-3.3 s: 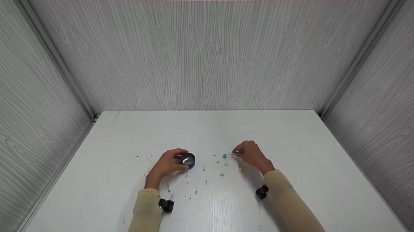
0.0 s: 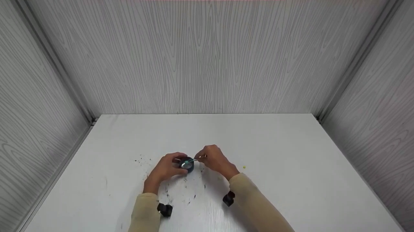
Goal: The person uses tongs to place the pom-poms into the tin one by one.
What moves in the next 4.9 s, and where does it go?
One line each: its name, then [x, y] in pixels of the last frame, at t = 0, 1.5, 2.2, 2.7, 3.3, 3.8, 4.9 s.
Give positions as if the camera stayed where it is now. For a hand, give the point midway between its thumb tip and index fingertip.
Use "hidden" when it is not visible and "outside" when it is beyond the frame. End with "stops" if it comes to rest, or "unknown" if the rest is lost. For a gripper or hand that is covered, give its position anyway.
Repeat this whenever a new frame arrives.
metal tweezers: [198, 158] [213, 158] [225, 160] [230, 163] [232, 168] stops
right hand: [194, 155] [209, 155] [220, 158] [226, 162] [228, 166] stops

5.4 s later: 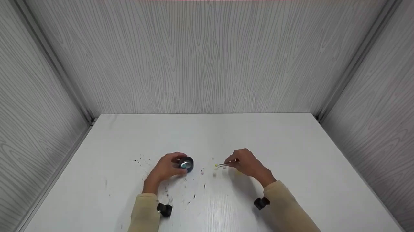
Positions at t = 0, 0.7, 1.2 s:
metal tweezers: [228, 164] [219, 158] [215, 156]
white pom-pom: [216, 169] [207, 164] [203, 162]
right hand: [224, 161] [215, 156] [210, 154]

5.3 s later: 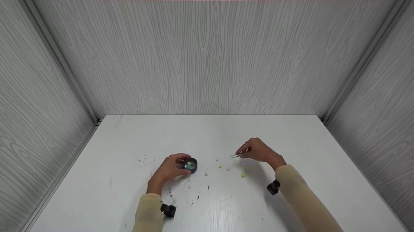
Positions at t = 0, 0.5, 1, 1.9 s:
metal tweezers: [241, 153] [254, 158] [260, 161] [256, 159]
right hand: [236, 152] [249, 157] [255, 160] [250, 158]

